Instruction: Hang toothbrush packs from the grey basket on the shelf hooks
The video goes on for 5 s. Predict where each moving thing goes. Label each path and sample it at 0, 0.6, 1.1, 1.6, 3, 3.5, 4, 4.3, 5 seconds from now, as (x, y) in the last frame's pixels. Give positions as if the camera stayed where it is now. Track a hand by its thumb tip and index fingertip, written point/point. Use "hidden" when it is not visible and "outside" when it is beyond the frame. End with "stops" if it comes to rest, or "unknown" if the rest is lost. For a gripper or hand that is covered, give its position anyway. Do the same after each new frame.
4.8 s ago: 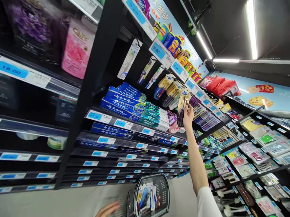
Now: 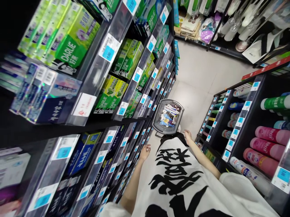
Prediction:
gold and black twin toothbrush pack: hidden (171, 115) (171, 115) (171, 116) (146, 200) outside outside outside outside
left hand: (149, 149)/(151, 146) (159, 131)/(161, 130) (168, 117)/(168, 114) (169, 117)/(170, 118) (145, 200)/(146, 201) unknown

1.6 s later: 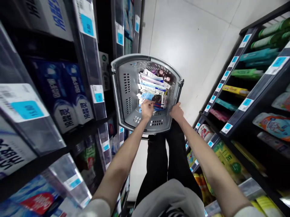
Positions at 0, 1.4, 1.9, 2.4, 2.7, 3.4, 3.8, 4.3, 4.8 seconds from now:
gold and black twin toothbrush pack: (155, 99) outside outside outside outside outside outside outside outside
left hand: (152, 104)/(154, 103) outside unknown

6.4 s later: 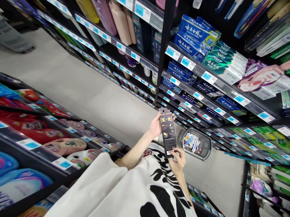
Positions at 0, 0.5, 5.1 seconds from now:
gold and black twin toothbrush pack: (168, 133) (167, 132) outside
left hand: (161, 111)/(170, 111) (160, 111)/(170, 111) outside

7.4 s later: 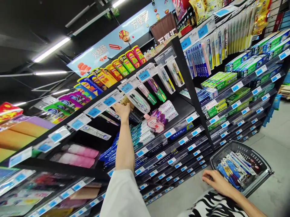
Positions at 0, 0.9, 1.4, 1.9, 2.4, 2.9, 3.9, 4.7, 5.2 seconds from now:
right hand: (202, 177)/(204, 182) (209, 179)/(205, 175) (205, 180)/(203, 177) (218, 180)/(211, 176) (214, 181)/(211, 179) (228, 178)/(224, 176) (229, 171)/(231, 172) (237, 186)/(240, 185) (243, 166)/(246, 164)

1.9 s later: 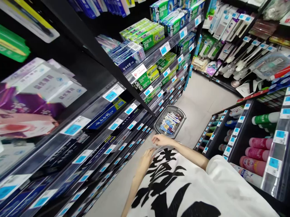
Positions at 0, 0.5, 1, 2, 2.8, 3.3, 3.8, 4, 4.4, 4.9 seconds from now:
left hand: (153, 154)/(156, 149) (150, 158)/(152, 153) (150, 155)/(151, 151) (140, 150)/(142, 148) (149, 140)/(150, 140) (166, 144)/(159, 142) (165, 142)/(159, 140) stops
right hand: (157, 142)/(152, 142) (154, 144)/(152, 143) (164, 135)/(162, 134) (166, 128)/(167, 129) (171, 135)/(172, 133) (174, 120)/(176, 118) (174, 122)/(176, 119) (174, 122)/(175, 121) stops

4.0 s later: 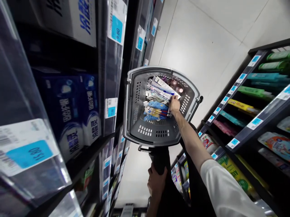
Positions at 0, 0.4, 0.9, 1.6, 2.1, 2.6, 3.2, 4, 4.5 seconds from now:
white and blue pack with pink toothbrush: (164, 91) (164, 91) (163, 93) outside hidden hidden outside outside outside
white and blue pack with pale green toothbrush: (160, 95) (160, 94) (160, 96) outside hidden outside outside outside outside
right hand: (171, 102)/(172, 98) (167, 104)/(169, 99) (170, 105)/(170, 102) outside unknown

